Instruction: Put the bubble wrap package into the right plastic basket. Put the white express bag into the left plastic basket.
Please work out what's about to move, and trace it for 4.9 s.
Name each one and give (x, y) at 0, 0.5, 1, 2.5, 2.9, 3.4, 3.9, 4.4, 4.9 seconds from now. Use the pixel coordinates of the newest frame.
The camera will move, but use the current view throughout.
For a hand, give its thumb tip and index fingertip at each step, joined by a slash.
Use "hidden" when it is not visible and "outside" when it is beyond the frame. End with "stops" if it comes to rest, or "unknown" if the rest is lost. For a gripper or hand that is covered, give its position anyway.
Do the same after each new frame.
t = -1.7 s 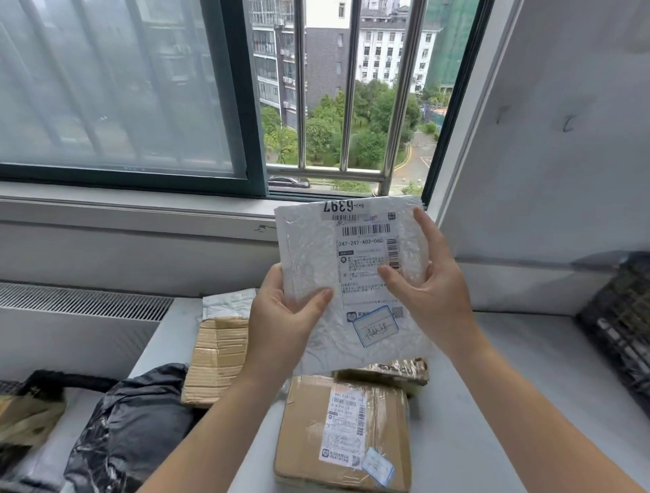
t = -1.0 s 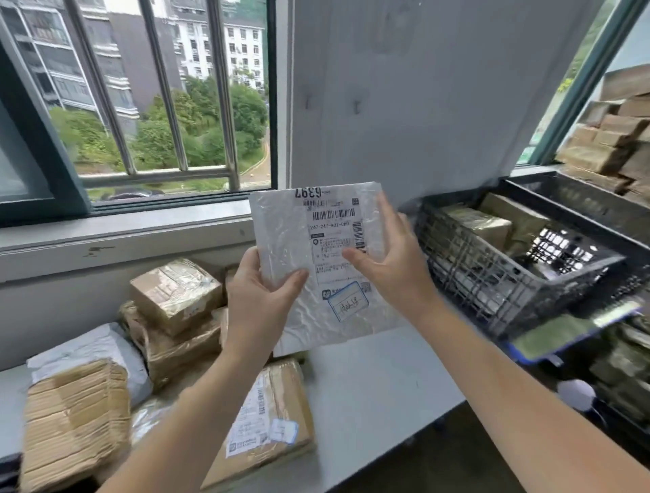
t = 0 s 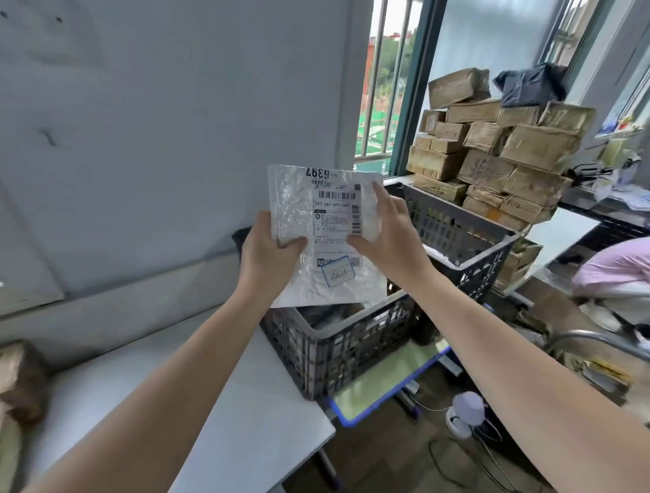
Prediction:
white bubble wrap package: (327, 236) (371, 207) (418, 203) (396, 249) (396, 249) hidden hidden hidden hidden
left hand: (304, 233)/(288, 226) (364, 210)/(325, 177) (420, 213)/(400, 209) (398, 216)/(379, 196) (346, 210)/(319, 181) (171, 383)/(88, 357) outside outside outside
right hand: (346, 236)/(375, 177) (383, 202)/(393, 166) (415, 201)/(421, 192) (392, 215)/(385, 196) (352, 206)/(341, 175) (189, 347)/(159, 288) outside outside outside

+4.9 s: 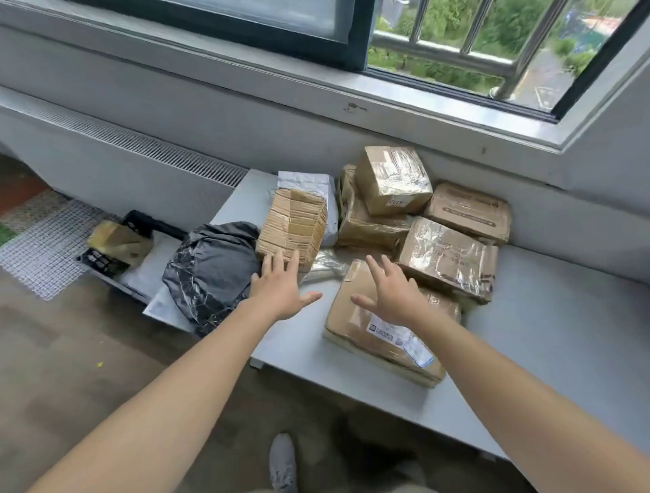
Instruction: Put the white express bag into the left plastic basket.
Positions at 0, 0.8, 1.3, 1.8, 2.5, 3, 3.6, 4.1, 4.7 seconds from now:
small white express bag: (305, 184) (305, 184) (305, 184) (295, 190) (292, 130) (344, 137) (397, 157) (447, 114) (461, 104)
left hand: (320, 291)/(293, 247) (290, 264)/(267, 223) (276, 220)/(257, 200) (276, 186)/(261, 182) (271, 121)/(265, 112) (300, 98)/(296, 99) (398, 98)/(397, 92) (406, 38)/outside (411, 41)/outside
right hand: (350, 296)/(369, 254) (288, 261)/(313, 218) (290, 210)/(316, 189) (282, 193)/(298, 181) (278, 144)/(286, 116) (369, 90)/(359, 112) (421, 106)/(429, 100) (508, 59)/(506, 77) (539, 29)/(542, 47)

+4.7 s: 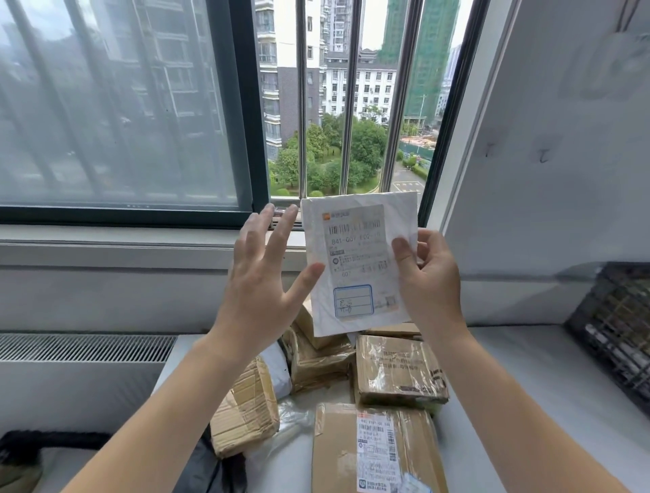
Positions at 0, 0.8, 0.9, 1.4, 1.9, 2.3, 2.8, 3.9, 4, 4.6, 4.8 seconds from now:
small white express bag: (362, 262) (382, 265) (391, 264) (433, 274) (585, 328) outside outside outside outside outside outside
left hand: (321, 262)/(293, 203) (340, 268)/(314, 209) (355, 269)/(329, 211) (405, 284)/(374, 225) (560, 346)/(519, 269) outside outside outside outside outside outside
right hand: (396, 233)/(402, 241) (425, 235)/(431, 242) (440, 236)/(442, 241) (492, 242)/(496, 251) outside outside outside outside outside outside outside

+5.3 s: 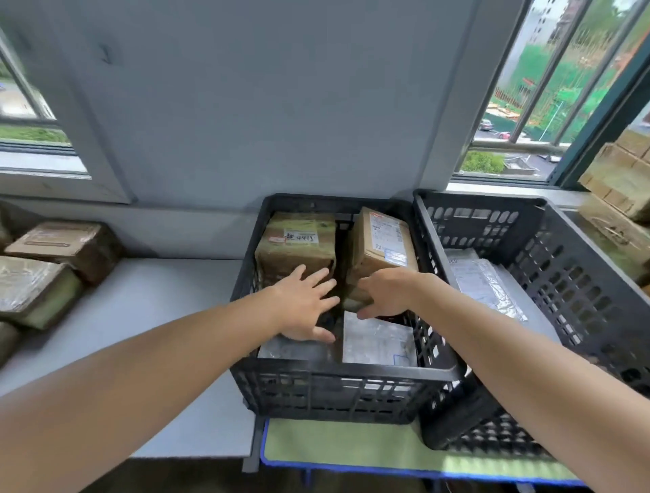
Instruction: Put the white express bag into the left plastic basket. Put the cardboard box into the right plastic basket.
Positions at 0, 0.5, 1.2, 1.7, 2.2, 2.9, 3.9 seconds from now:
left hand: (334, 335)/(338, 293) (70, 316)/(61, 253) outside outside outside outside outside
right hand: (357, 315)/(364, 292) (123, 298)/(129, 234) outside outside outside outside outside

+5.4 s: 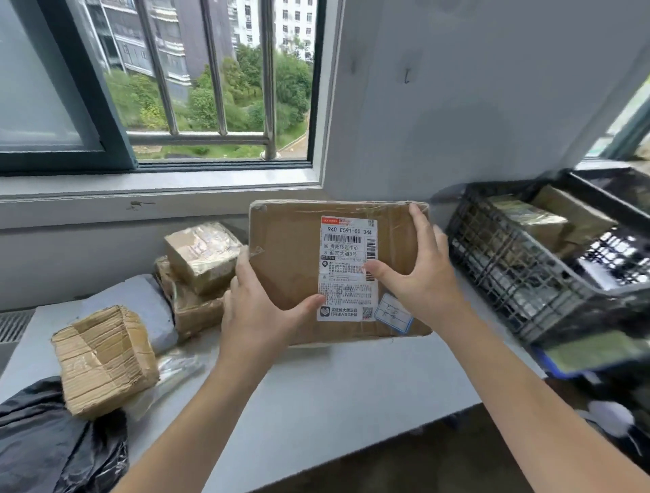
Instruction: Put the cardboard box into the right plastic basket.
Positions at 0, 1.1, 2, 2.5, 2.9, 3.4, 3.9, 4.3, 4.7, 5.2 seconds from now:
flat cardboard box with blue sticker: (341, 272) outside outside (632, 221) (618, 221) (636, 220) (636, 220) (636, 220) hidden hidden
left hand: (326, 297)/(253, 238) outside/(642, 117) outside/(630, 197) outside/(611, 220) (634, 252)/(598, 219) (648, 238)/(620, 205) outside/(631, 160) (648, 228)/(610, 181) (545, 302)/(497, 257) (351, 324)/(293, 296)
right hand: (365, 261)/(412, 201) outside outside (630, 234)/(615, 212) (618, 232)/(599, 217) (626, 224)/(609, 204) outside/(645, 160) (632, 218)/(613, 178) (532, 290)/(502, 235) (362, 312)/(339, 268)

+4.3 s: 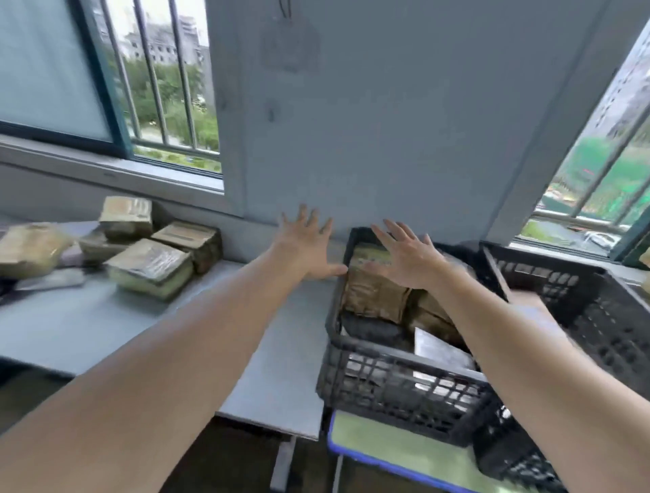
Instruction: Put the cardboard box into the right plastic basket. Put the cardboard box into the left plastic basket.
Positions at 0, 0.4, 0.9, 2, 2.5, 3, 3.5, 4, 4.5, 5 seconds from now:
taped cardboard box with red sticker: (149, 267) (149, 267) (149, 267) (166, 278) (172, 243) (169, 234) (169, 225) (191, 180) (186, 176) (181, 166)
left hand: (348, 265)/(331, 211) (161, 271)/(139, 221) (85, 256)/(64, 223) (115, 257)/(118, 232) (106, 225)/(103, 186) (108, 182)/(112, 174) (108, 173)/(114, 170) (112, 160)/(118, 155) (125, 166)/(128, 148) (106, 152)/(117, 134)
right hand: (363, 260)/(373, 220) (188, 271)/(199, 224) (126, 264)/(139, 232) (156, 252)/(171, 253) (175, 205)/(182, 223) (142, 185)/(183, 193) (134, 179)/(166, 172) (156, 169)/(176, 182) (132, 166)/(170, 143) (128, 150)/(162, 121)

